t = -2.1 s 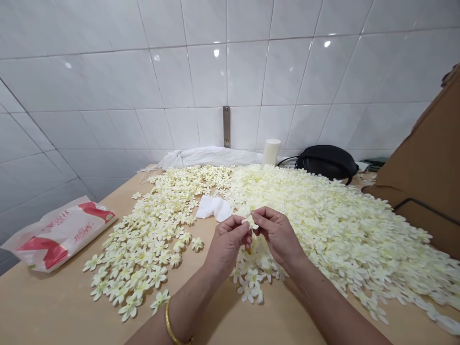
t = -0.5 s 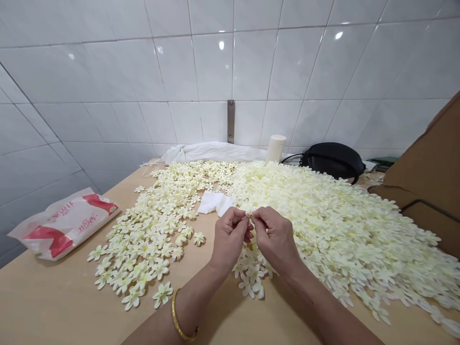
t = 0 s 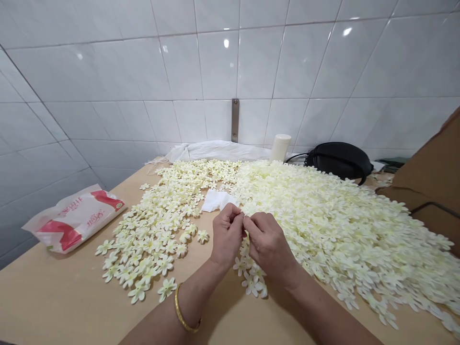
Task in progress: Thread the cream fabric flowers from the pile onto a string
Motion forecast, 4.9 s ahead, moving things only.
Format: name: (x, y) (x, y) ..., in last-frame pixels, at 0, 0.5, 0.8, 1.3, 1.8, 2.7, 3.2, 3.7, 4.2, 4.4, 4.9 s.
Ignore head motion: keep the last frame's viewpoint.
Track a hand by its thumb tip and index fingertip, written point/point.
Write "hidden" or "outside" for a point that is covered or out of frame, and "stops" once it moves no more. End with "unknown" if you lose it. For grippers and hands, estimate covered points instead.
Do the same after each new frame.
small bunch of cream fabric flowers: (244, 217) (253, 214) (248, 217) (251, 220) (252, 215) (245, 215) (249, 219) (247, 215) (251, 218) stops
left hand: (246, 214)/(242, 222) (256, 220)/(251, 217) (248, 218)/(246, 216) (251, 219)/(251, 220) (254, 216)/(249, 216) (246, 209)/(246, 220) (250, 211)/(251, 221) (247, 216)/(244, 209) (252, 216)/(252, 221) (248, 210)/(250, 219) (251, 212)/(248, 219)
right hand: (252, 228)/(242, 236) (259, 214)/(255, 224) (256, 218)/(248, 223) (254, 218)/(254, 225) (259, 216)/(253, 219) (253, 221)/(247, 220) (259, 222)/(251, 228) (260, 211)/(258, 218) (261, 218)/(252, 221) (261, 219)/(252, 221) (258, 216)/(252, 221)

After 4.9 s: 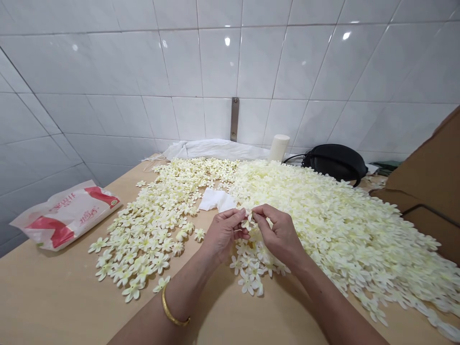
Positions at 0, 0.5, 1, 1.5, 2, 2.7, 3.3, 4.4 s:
left hand: (250, 211)/(246, 218) (251, 213)/(246, 218) (251, 213)/(245, 217) (255, 218)/(254, 223) (252, 214)/(254, 222) (252, 221)/(245, 208) (260, 222)/(256, 219) (258, 221)/(246, 226)
right hand: (257, 215)/(250, 220) (261, 209)/(258, 215) (277, 201)/(278, 204) (254, 214)/(253, 218) (265, 201)/(276, 220) (254, 211)/(254, 211) (253, 212)/(257, 223) (254, 207)/(264, 229)

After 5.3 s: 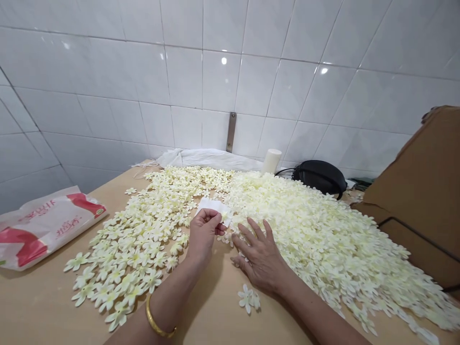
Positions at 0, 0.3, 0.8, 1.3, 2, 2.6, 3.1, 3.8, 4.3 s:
small bunch of cream fabric flowers: (224, 219) (229, 221) (229, 221) (231, 218) (249, 224) (251, 226) (254, 229) (251, 228) (247, 228)
left hand: (224, 214)/(218, 217) (229, 217)/(223, 221) (229, 219)/(225, 217) (232, 214)/(229, 217) (246, 219)/(245, 223) (258, 231)/(250, 225) (259, 232)/(252, 228) (248, 224)/(240, 226) (248, 225)/(241, 228)
right hand: (235, 258)/(231, 239) (244, 238)/(241, 225) (244, 244)/(240, 227) (239, 256)/(236, 238) (255, 222)/(260, 232) (255, 221)/(256, 234) (255, 220)/(258, 238) (257, 222)/(260, 234) (254, 228)/(249, 222)

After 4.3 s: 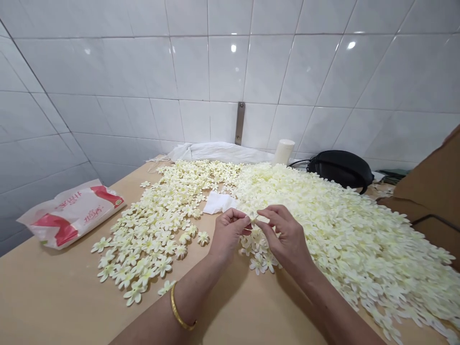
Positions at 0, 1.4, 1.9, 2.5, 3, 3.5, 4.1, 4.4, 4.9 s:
left hand: (253, 217)/(247, 221) (252, 219)/(249, 214) (259, 225)/(253, 216) (254, 224)/(256, 218) (256, 221)/(255, 221) (258, 220)/(257, 226) (251, 219)/(251, 223) (251, 224)/(257, 229) (258, 223)/(256, 227)
right hand: (260, 221)/(255, 215) (275, 216)/(270, 213) (263, 223)/(258, 231) (262, 219)/(260, 227) (265, 219)/(262, 224) (266, 222)/(257, 226) (269, 220)/(262, 223) (263, 220)/(261, 218) (270, 213)/(272, 225)

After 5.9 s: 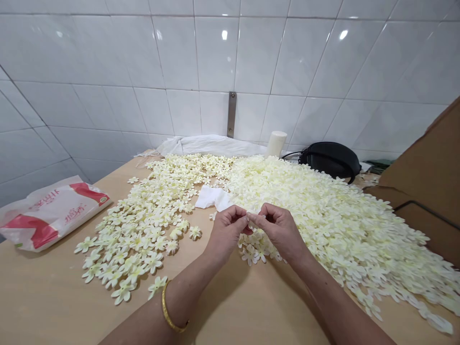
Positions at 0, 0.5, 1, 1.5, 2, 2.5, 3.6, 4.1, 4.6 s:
left hand: (254, 218)/(250, 221) (251, 218)/(243, 217) (246, 213)/(244, 218) (247, 216)/(245, 213) (249, 215)/(244, 207) (244, 215)/(242, 208) (247, 207)/(249, 213) (251, 216)/(249, 221) (248, 209)/(244, 216)
right hand: (251, 216)/(265, 225) (245, 225)/(256, 228) (266, 203)/(273, 206) (268, 201)/(276, 198) (255, 215)/(248, 222) (262, 210)/(259, 208) (256, 211)/(253, 219) (253, 211)/(256, 223) (247, 220)/(247, 229)

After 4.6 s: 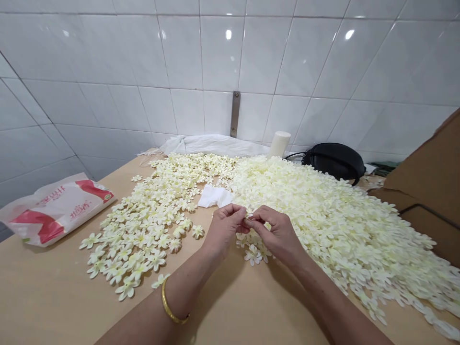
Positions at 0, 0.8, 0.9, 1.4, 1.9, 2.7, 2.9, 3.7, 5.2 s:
small bunch of cream fabric flowers: (247, 217) (244, 211) (245, 211) (243, 212) (244, 213) (253, 214) (257, 216) stops
left hand: (251, 209)/(247, 216) (244, 206)/(244, 215) (245, 208)/(246, 217) (241, 205)/(241, 215) (243, 207)/(243, 217) (250, 209)/(251, 220) (260, 214)/(255, 221) (258, 214)/(252, 221) (258, 218)/(254, 221)
right hand: (250, 220)/(250, 229) (260, 209)/(266, 220) (265, 207)/(271, 221) (254, 218)/(267, 228) (258, 213)/(268, 222) (255, 211)/(259, 222) (258, 207)/(262, 223) (262, 203)/(261, 222) (261, 205)/(264, 223)

